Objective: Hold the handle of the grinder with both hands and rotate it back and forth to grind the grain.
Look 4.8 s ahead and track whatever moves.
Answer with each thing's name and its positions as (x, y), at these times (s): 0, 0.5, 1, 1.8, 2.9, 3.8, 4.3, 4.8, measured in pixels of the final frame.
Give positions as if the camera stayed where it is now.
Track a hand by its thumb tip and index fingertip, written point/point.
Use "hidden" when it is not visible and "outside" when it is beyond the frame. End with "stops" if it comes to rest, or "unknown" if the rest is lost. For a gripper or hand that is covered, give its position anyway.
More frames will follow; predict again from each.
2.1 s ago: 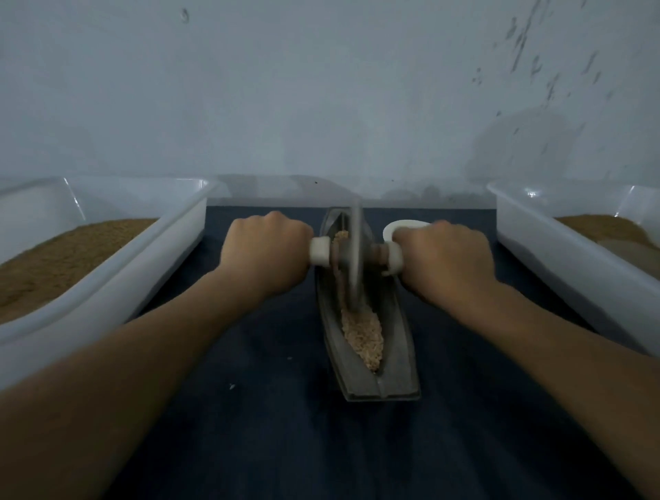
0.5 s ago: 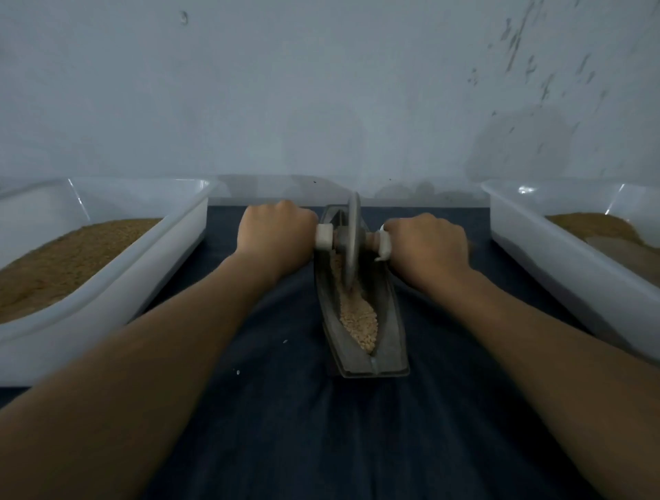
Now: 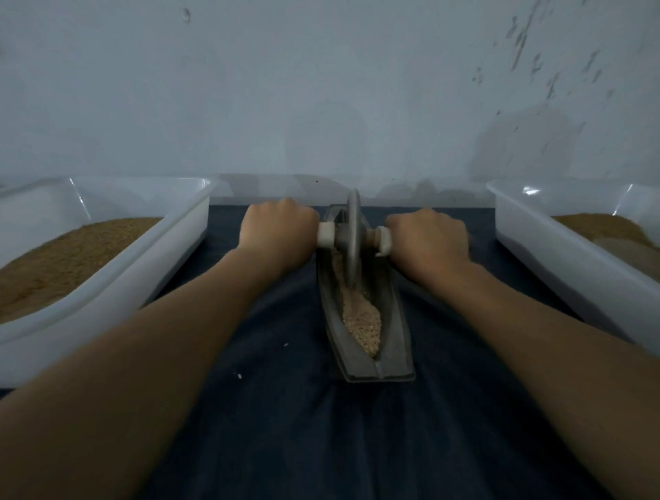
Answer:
metal grinding wheel with white handles: (354, 238) (351, 235) (350, 240) (360, 271) (382, 246) (358, 267) (357, 257) (356, 239)
left hand: (303, 236)/(301, 231) (301, 232)/(301, 231) (299, 238)/(299, 239) (294, 278)/(296, 262) (303, 238)/(303, 241) (302, 273)/(299, 265) (302, 257)/(303, 251) (305, 239)/(305, 236)
right hand: (395, 246)/(398, 244) (390, 237)/(394, 235) (397, 242)/(394, 239) (419, 279)/(420, 269) (435, 235)/(435, 245) (416, 275)/(422, 263) (410, 260)/(412, 256) (404, 247)/(402, 243)

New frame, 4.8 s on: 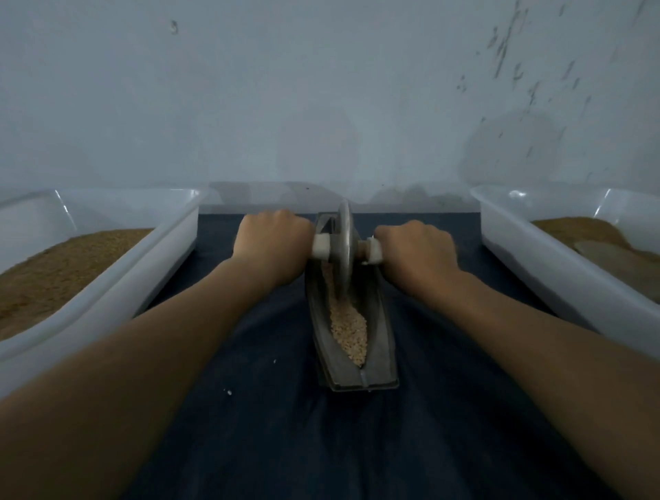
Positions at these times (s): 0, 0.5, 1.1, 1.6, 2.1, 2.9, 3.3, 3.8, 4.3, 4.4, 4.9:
metal grinding wheel with white handles: (344, 248) (345, 245) (340, 255) (344, 241) (346, 240) (341, 271) (340, 260) (348, 254) (347, 256) (349, 273) (345, 270)
left hand: (294, 249)/(294, 246) (300, 238)/(299, 235) (281, 265)/(278, 261) (289, 242)/(287, 239) (294, 234)/(293, 235) (286, 279)/(278, 279) (290, 262)/(285, 262) (290, 251)/(289, 252) (288, 245)/(289, 247) (278, 275)/(280, 266) (281, 273)/(279, 269)
right hand: (392, 255)/(390, 252) (383, 250)/(384, 248) (383, 253)/(389, 248) (387, 252)/(397, 251) (376, 252)/(383, 253) (400, 280)/(412, 276) (392, 269)/(400, 267) (391, 270)/(395, 265) (393, 265)/(395, 263) (409, 283)/(414, 275) (403, 281)/(408, 275)

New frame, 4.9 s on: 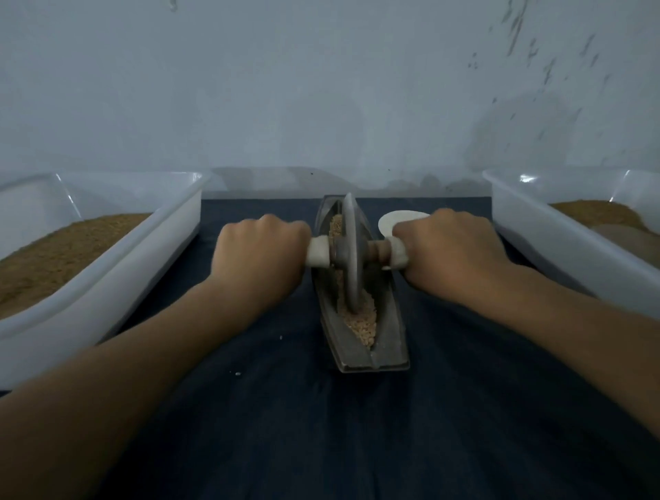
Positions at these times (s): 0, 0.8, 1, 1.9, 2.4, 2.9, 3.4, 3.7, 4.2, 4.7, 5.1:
metal grinding wheel with white handles: (352, 253) (346, 232) (344, 229) (342, 221) (349, 222) (351, 233) (346, 243) (352, 254) (348, 250) (351, 234) (348, 232)
left hand: (286, 256)/(284, 250) (293, 237)/(291, 239) (294, 228)/(292, 230) (293, 229)/(292, 227) (294, 223)/(293, 224) (293, 229)/(293, 226) (300, 261)/(298, 255) (298, 266)/(293, 258) (287, 259)/(280, 253) (299, 240)/(296, 236) (295, 233)/(295, 232)
right hand: (411, 264)/(417, 257) (388, 239)/(396, 237) (386, 232)/(390, 230) (383, 229)/(388, 225) (381, 232)/(391, 232) (397, 241)/(398, 235) (403, 244)/(403, 241) (419, 261)/(425, 251) (408, 244)/(418, 242) (405, 242)/(410, 239) (398, 239)/(402, 233)

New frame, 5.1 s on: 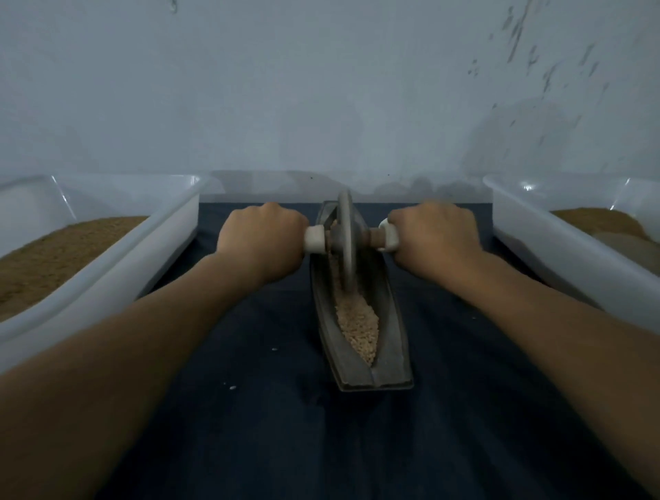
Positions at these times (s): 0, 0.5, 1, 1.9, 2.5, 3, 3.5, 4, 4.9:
metal grinding wheel with white handles: (348, 239) (349, 241) (355, 247) (356, 268) (351, 257) (348, 262) (354, 263) (361, 265) (350, 248)
left hand: (294, 240)/(294, 239) (294, 243)/(294, 241) (289, 239)/(291, 237) (272, 280)/(280, 265) (280, 263)/(281, 255) (293, 262)/(291, 259) (289, 273)/(288, 268) (291, 267)/(292, 261) (300, 256)/(302, 247)
right hand: (398, 246)/(403, 240) (400, 246)/(405, 246) (405, 256)/(409, 254) (420, 275)/(430, 265) (408, 255)/(418, 256) (409, 261)/(416, 255) (408, 258)/(427, 259) (414, 270)/(424, 261) (397, 252)/(409, 252)

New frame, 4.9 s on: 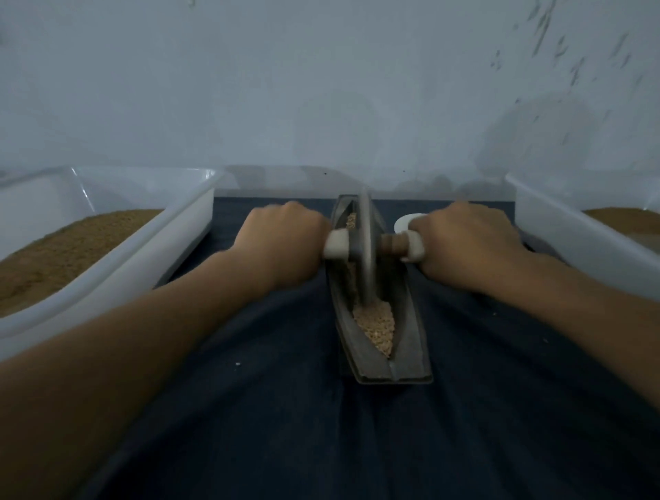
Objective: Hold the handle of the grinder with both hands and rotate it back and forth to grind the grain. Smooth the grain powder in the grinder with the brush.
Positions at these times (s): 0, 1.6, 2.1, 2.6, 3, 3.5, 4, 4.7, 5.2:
metal grinding wheel with white handles: (366, 244) (339, 220) (314, 201) (311, 198) (315, 201) (316, 203) (321, 206) stops
orange-handled brush: hidden (464, 252) (470, 153) (372, 236) (378, 233) (396, 201) (387, 209) (389, 210) (391, 216)
left hand: (315, 252)/(316, 242) (317, 253)/(308, 258) (305, 253)/(296, 252) (305, 251)/(297, 249) (307, 253)/(299, 250) (308, 253)/(300, 251) (311, 255)/(302, 252) stops
right hand: (415, 249)/(427, 250) (469, 283)/(479, 257) (525, 62)/(526, 109) (346, 119)/(372, 143) (359, 151)/(391, 182) (367, 141)/(399, 180) (350, 147)/(387, 179) (350, 144)/(384, 179) (360, 162)/(388, 189)

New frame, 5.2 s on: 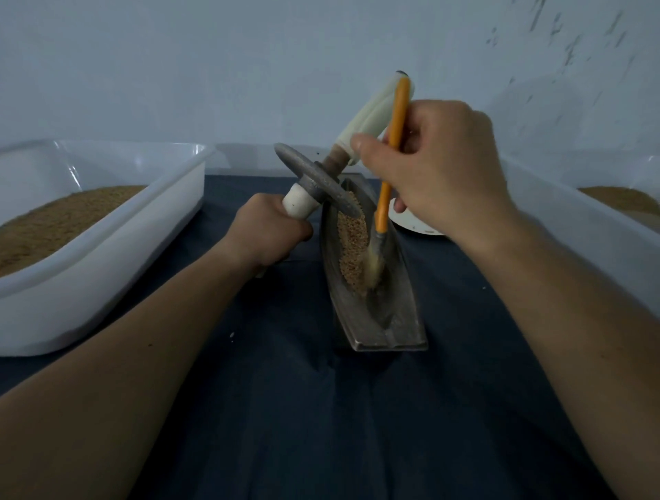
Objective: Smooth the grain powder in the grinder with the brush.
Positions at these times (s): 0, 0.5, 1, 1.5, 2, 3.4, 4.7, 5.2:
metal grinding wheel with white handles: (319, 180) (308, 172) (290, 165) stops
orange-handled brush: (387, 186) (395, 171) (374, 173) (371, 162) (372, 174) (366, 190) (367, 182) (361, 178)
left hand: (306, 230)/(299, 225) (300, 226)/(291, 223) (292, 219)/(283, 218) stops
right hand: (357, 128)/(384, 158) (384, 95)/(403, 138) (380, 148)/(385, 174) (377, 149)/(380, 160) (388, 145)/(396, 190) (371, 158)/(388, 194) (364, 171)/(379, 174) (361, 152)/(375, 163)

